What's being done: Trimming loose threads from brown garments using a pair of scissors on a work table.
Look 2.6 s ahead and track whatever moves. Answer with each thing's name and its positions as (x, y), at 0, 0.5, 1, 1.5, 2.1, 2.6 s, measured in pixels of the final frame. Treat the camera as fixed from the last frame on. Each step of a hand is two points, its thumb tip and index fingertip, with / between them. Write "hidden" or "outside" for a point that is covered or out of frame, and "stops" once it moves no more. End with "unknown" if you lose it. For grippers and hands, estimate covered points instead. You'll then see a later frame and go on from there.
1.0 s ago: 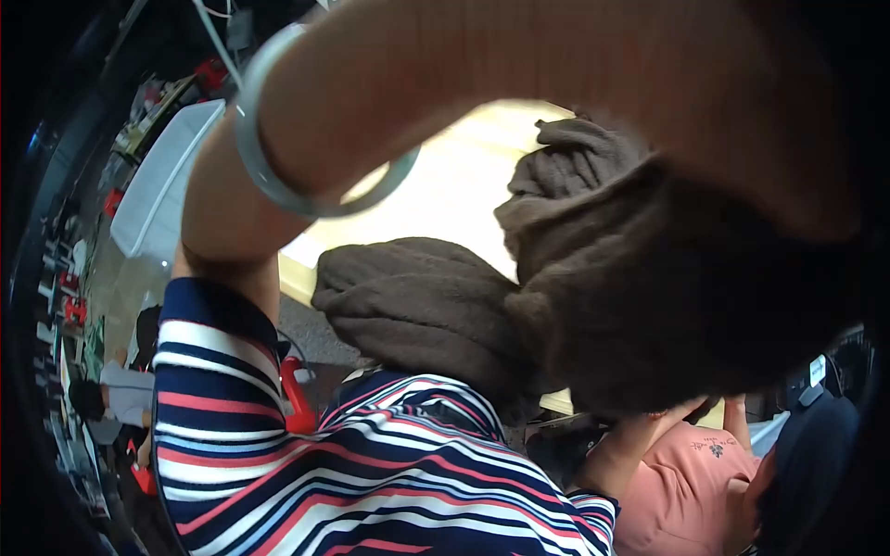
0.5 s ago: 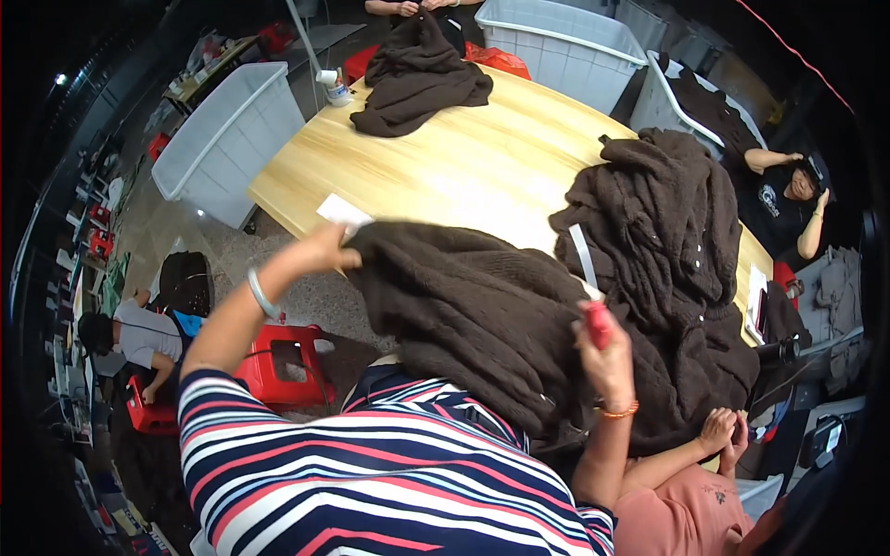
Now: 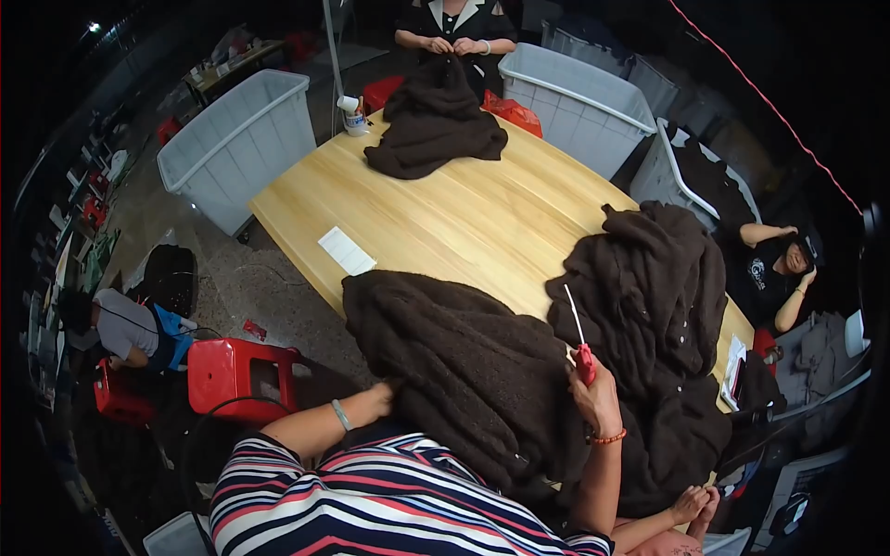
bundle of brown knit garments: (466, 373) (476, 365) (494, 355) (493, 362) (478, 334) (397, 203)
left hand: (415, 375)/(424, 379) (449, 369)/(448, 372) (471, 373)/(435, 362) (462, 380)/(441, 365) (453, 335)/(428, 320) (289, 238)/(280, 227)
right hand: (569, 370)/(575, 356) (562, 366)/(566, 355) (568, 369)/(573, 365) (560, 368)/(560, 364) (491, 310)/(493, 302) (424, 196)/(440, 188)

